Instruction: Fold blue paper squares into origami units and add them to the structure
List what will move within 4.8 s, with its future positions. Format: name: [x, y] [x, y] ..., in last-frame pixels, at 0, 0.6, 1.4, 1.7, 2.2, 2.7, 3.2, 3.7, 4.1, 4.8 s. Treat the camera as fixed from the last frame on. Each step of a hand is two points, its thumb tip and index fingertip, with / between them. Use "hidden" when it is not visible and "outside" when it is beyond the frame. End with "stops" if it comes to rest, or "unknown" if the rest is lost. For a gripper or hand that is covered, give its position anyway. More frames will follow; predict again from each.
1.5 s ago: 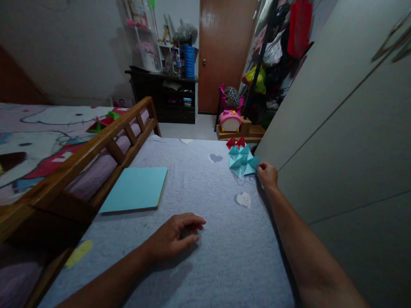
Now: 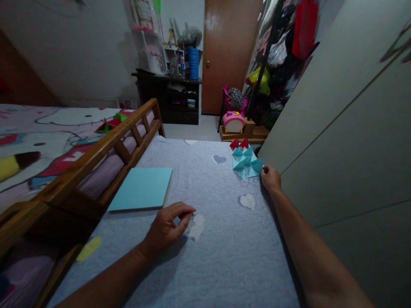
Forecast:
blue paper square: [143, 188] [143, 188] [143, 188] [143, 188] [139, 181] [141, 180] [143, 179] [171, 186] [194, 204] [206, 204]
left hand: [189, 215]/[194, 215] [166, 193]/[164, 183] [167, 194]/[158, 179] [169, 196]/[162, 182] [166, 195]/[161, 184] [157, 191]/[158, 192] [156, 189]/[156, 189] [172, 194]/[175, 197] [204, 227]/[202, 232] [194, 220]/[196, 224]
right hand: [262, 172]/[260, 170] [219, 213]/[215, 208] [214, 211]/[211, 212] [214, 210]/[211, 212] [214, 211]/[211, 212] [214, 211]/[211, 212] [214, 211]/[211, 212] [216, 206]/[214, 192] [211, 224]/[201, 207] [220, 220]/[214, 225]

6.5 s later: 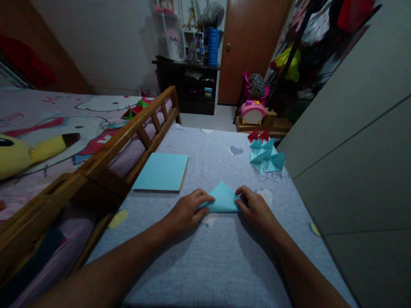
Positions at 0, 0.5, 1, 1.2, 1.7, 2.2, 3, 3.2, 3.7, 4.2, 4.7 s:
left hand: [207, 209]/[216, 202] [206, 204]/[213, 202] [219, 221]/[226, 205] [220, 224]/[226, 203] [218, 222]/[227, 204] [216, 207]/[219, 198] [212, 202]/[209, 197] [212, 203]/[211, 197] [213, 199]/[209, 205] [212, 199]/[209, 206] [213, 201]/[210, 209]
right hand: [237, 201]/[235, 197] [236, 200]/[234, 198] [236, 199]/[234, 198] [236, 199]/[234, 197] [236, 198]/[234, 197] [236, 200]/[233, 198] [236, 199]/[232, 191] [234, 199]/[232, 188] [234, 198]/[237, 203] [231, 201]/[233, 204] [232, 200]/[239, 208]

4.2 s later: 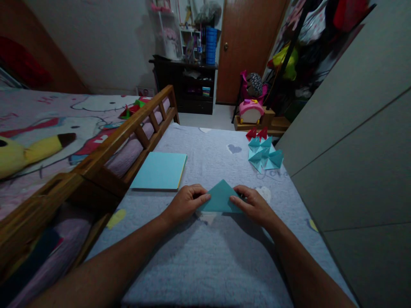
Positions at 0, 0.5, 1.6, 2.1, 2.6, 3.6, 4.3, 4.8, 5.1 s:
blue paper square: [222, 198] [222, 202] [223, 203] [223, 204] [222, 206] [224, 209] [224, 209] [221, 209] [220, 209]
left hand: [211, 196]/[208, 204] [211, 199]/[208, 206] [212, 200]/[209, 208] [212, 200]/[209, 208] [212, 201]/[209, 208] [213, 204]/[210, 212] [214, 204]/[211, 211] [213, 204]/[208, 210] [210, 204]/[208, 209]
right hand: [230, 198]/[232, 202] [231, 197]/[237, 205] [230, 199]/[238, 207] [230, 198]/[237, 207] [228, 197]/[230, 201] [228, 192]/[231, 201] [228, 192]/[231, 201] [226, 192]/[229, 200] [225, 193]/[227, 200]

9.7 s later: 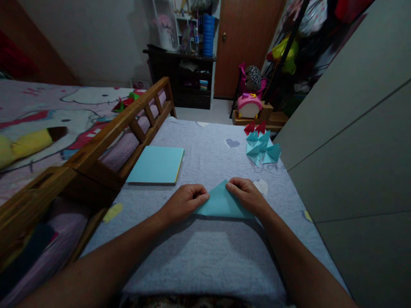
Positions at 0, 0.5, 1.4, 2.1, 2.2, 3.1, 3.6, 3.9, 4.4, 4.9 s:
blue paper square: [222, 202] [221, 202] [212, 195] [218, 197] [218, 197] [219, 199] [218, 193] stops
left hand: [210, 196]/[205, 205] [209, 196]/[204, 204] [202, 193]/[202, 187] [210, 200]/[218, 200] [211, 201]/[218, 201] [213, 202]/[219, 202] [217, 212]/[221, 202] stops
right hand: [226, 185]/[231, 194] [225, 185]/[229, 193] [217, 181]/[219, 184] [218, 181]/[220, 184] [218, 181]/[220, 184] [218, 180]/[220, 184] [218, 181]/[220, 183] [218, 180]/[221, 182] [221, 179]/[223, 180] [222, 179]/[223, 180]

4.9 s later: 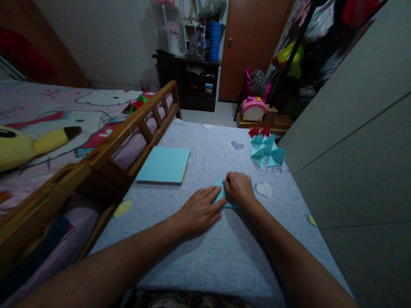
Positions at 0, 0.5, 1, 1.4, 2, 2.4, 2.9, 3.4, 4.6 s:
left hand: [221, 215]/[226, 201] [220, 219]/[226, 200] [201, 236]/[210, 206] [191, 222]/[196, 206] [198, 222]/[203, 207] [194, 222]/[196, 207] [190, 221]/[193, 208] [187, 219]/[189, 209] [195, 223]/[198, 210]
right hand: [226, 180]/[227, 182] [230, 203]/[219, 195] [223, 214]/[214, 204] [206, 230]/[204, 203] [205, 233]/[204, 204] [218, 230]/[217, 204] [242, 231]/[239, 204] [256, 234]/[252, 208] [243, 232]/[241, 212]

